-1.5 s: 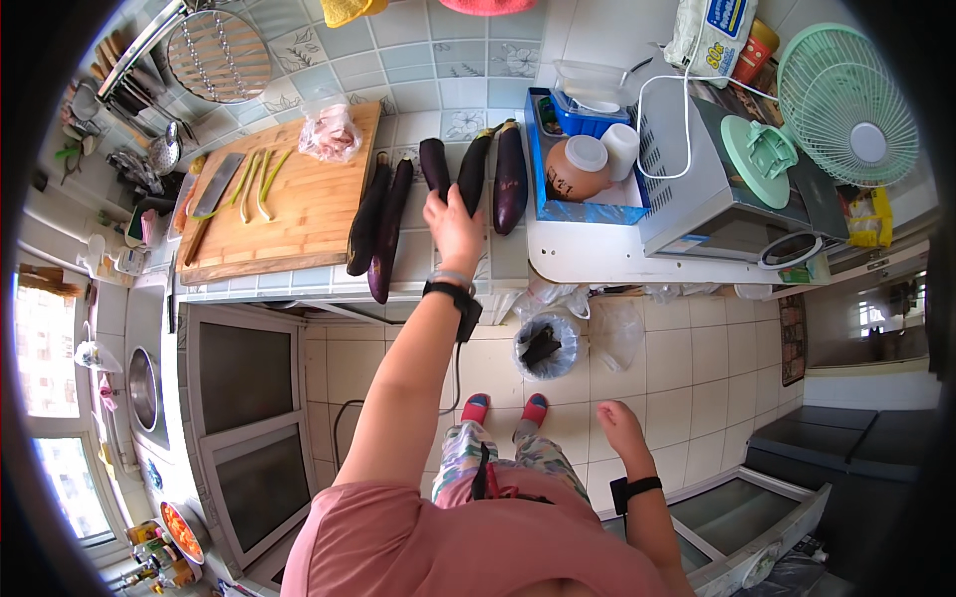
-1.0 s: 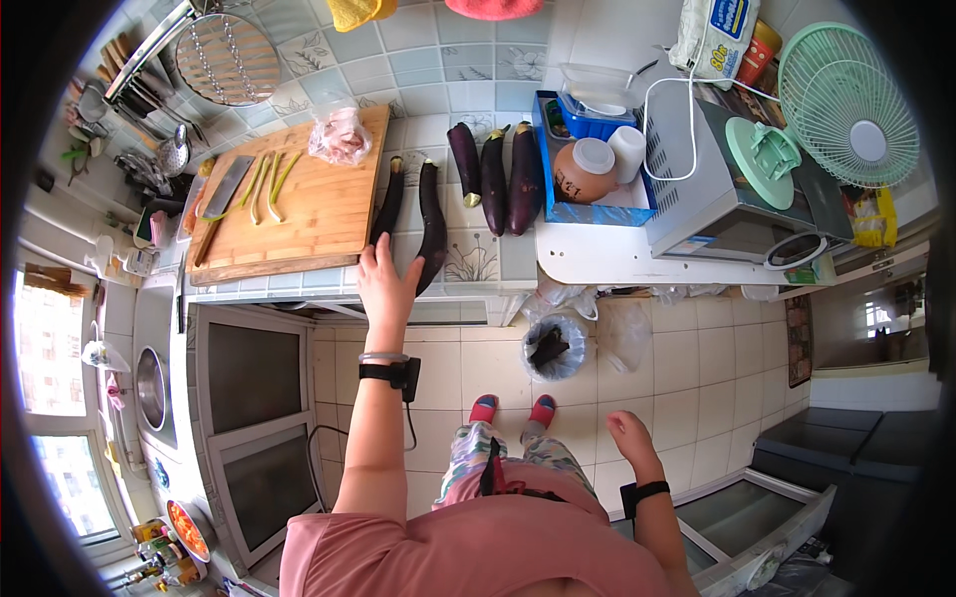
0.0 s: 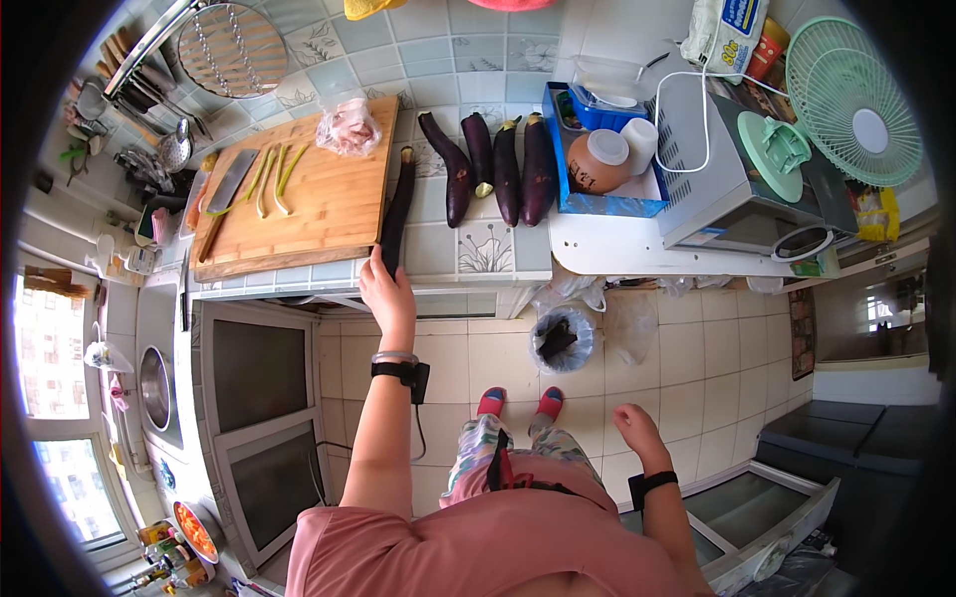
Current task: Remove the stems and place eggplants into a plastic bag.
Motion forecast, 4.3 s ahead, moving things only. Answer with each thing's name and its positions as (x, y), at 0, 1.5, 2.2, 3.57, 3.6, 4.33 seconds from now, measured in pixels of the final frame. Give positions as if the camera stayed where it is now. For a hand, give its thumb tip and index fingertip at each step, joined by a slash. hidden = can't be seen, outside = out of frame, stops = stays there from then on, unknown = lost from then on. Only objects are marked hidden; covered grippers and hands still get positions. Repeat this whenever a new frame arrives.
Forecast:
slender dark eggplant: (397, 212) (431, 171) stops
left hand: (400, 268)/(378, 249) (636, 391)/(659, 379) outside (680, 594)/(681, 588) stops
right hand: (615, 418)/(618, 411) (646, 498)/(665, 492) outside outside outside outside

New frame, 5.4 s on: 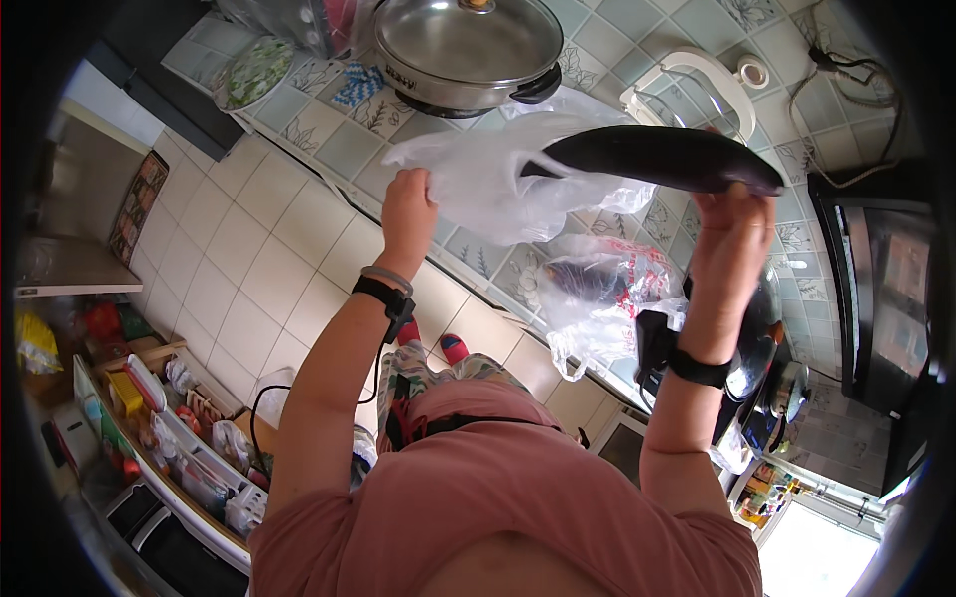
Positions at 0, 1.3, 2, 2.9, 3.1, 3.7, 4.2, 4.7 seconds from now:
very long dark purple eggplant: (656, 155) (376, 436) (315, 552) (355, 584) (352, 577) (350, 569) outside outside
translucent white plastic bag: (493, 181) (512, 185) (512, 185) hidden hidden hidden hidden hidden
left hand: (425, 193)/(428, 183) (318, 377)/(355, 343) (361, 538)/(340, 529) (388, 556)/(371, 564) (391, 553)/(375, 560) (394, 551)/(380, 557) (360, 566)/(353, 573) (364, 574)/(362, 583)
right hand: (734, 181)/(736, 150) (432, 437)/(410, 431) (304, 532)/(285, 519) (301, 554)/(297, 553) (295, 545)/(290, 544) (308, 538)/(311, 535) outside outside

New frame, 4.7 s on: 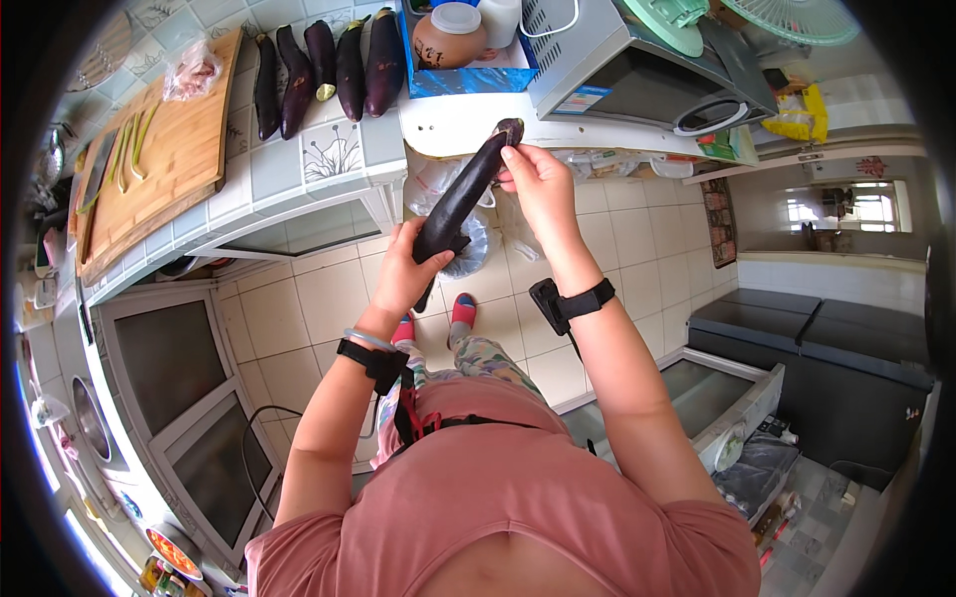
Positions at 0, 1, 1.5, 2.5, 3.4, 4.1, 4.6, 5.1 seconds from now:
very long dark purple eggplant: (453, 210) (460, 230) (449, 234) (404, 259) (458, 237) (499, 244) (494, 241) (488, 197)
left hand: (451, 257)/(430, 223) (454, 273)/(436, 237) (445, 272)/(438, 236) (394, 286)/(392, 257) (434, 278)/(419, 234) (396, 274)/(415, 276) (387, 283)/(418, 280) (415, 277)/(421, 261)
right hand: (503, 150)/(500, 152) (510, 167)/(504, 168) (502, 165)/(494, 160) (530, 191)/(530, 184) (500, 203)/(494, 191) (594, 159)/(571, 139) (610, 165)/(590, 149) (541, 160)/(545, 151)

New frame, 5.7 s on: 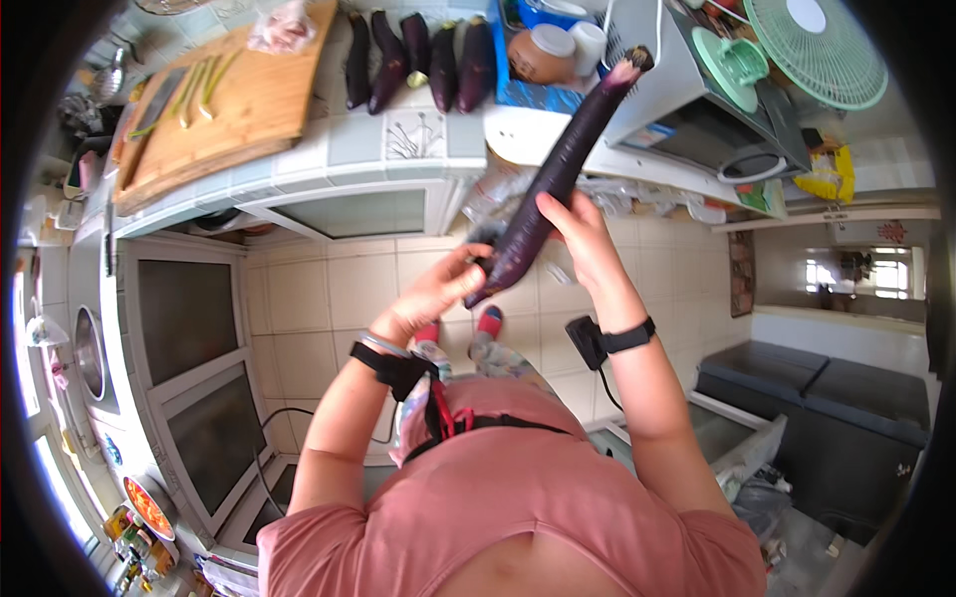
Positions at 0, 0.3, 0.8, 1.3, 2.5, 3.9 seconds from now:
very long dark purple eggplant: (556, 179) (527, 153) (370, 61) (337, 65) hidden hidden
translucent white plastic bag: hidden hidden hidden hidden (622, 587) (640, 551)
left hand: (483, 270)/(492, 256) (485, 283)/(490, 261) (358, 121)/(365, 132) (317, 124)/(324, 128) (539, 301)/(540, 295) (678, 488)/(670, 492)
right hand: (541, 198)/(539, 195) (518, 187)/(515, 185) (557, 260)/(549, 250) (572, 291)/(567, 283) (590, 412)/(590, 400) (579, 571)/(581, 565)

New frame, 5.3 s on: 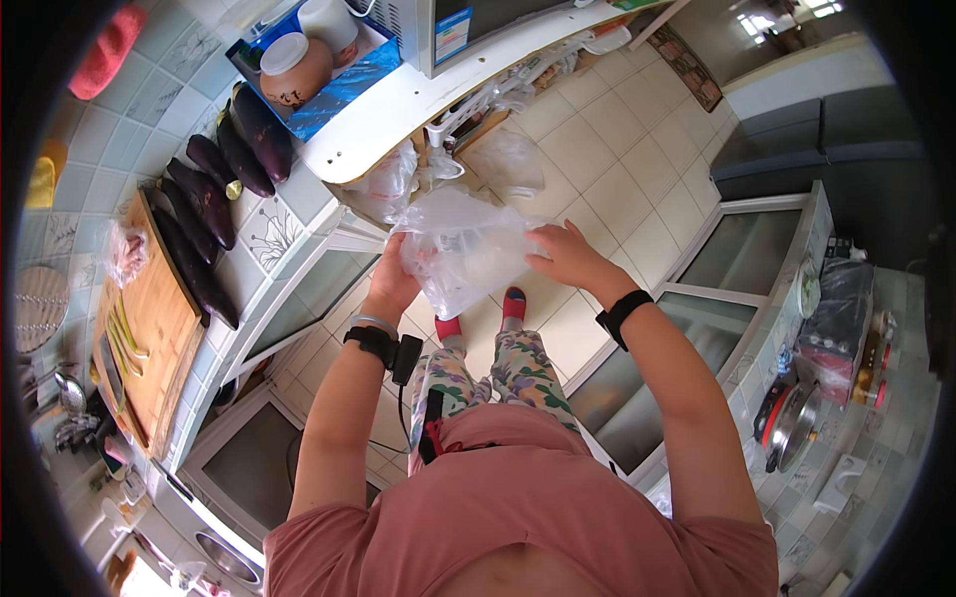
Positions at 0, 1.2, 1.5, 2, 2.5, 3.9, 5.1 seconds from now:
translucent white plastic bag: (462, 248) (489, 221) (506, 209) (509, 225) (509, 234) (473, 221) (517, 225)
left hand: (400, 232)/(422, 226) (414, 226)/(441, 213) (452, 239)/(465, 235) (460, 208)/(468, 200) (456, 221)/(480, 220) (472, 270)/(458, 245) (472, 268)/(461, 266)
right hand: (533, 262)/(530, 235) (536, 202)/(509, 204) (555, 154)/(519, 162) (518, 190)/(495, 218) (527, 186)/(519, 195) (526, 189)/(504, 177) (557, 174)/(557, 167)

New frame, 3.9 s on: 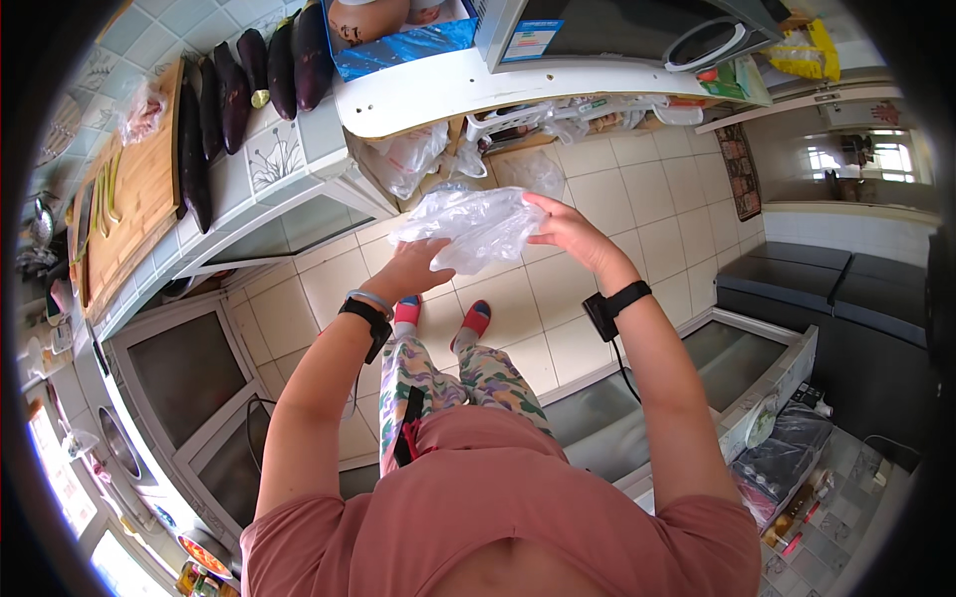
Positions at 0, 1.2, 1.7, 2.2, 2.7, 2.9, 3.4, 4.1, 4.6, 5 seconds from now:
translucent white plastic bag: (472, 227) (510, 250) (498, 220) (495, 217) (495, 203) (481, 186) (479, 188) (479, 191) (522, 182) (543, 186)
left hand: (451, 273)/(449, 243) (452, 270)/(443, 264) (425, 209)/(437, 223) (452, 211)/(459, 221) (440, 198)/(445, 204) (443, 215)/(435, 212) (473, 216)/(460, 207) (394, 197)/(398, 195) (443, 190)/(438, 176) (525, 157)/(520, 146)
right hand: (536, 219)/(521, 198) (574, 217)/(576, 211) (568, 218)/(571, 208) (523, 238)/(540, 210) (504, 215)/(520, 195) (490, 205)/(503, 194) (475, 204)/(467, 214) (549, 200)/(549, 211) (569, 170)/(569, 163) (543, 151)/(543, 146)

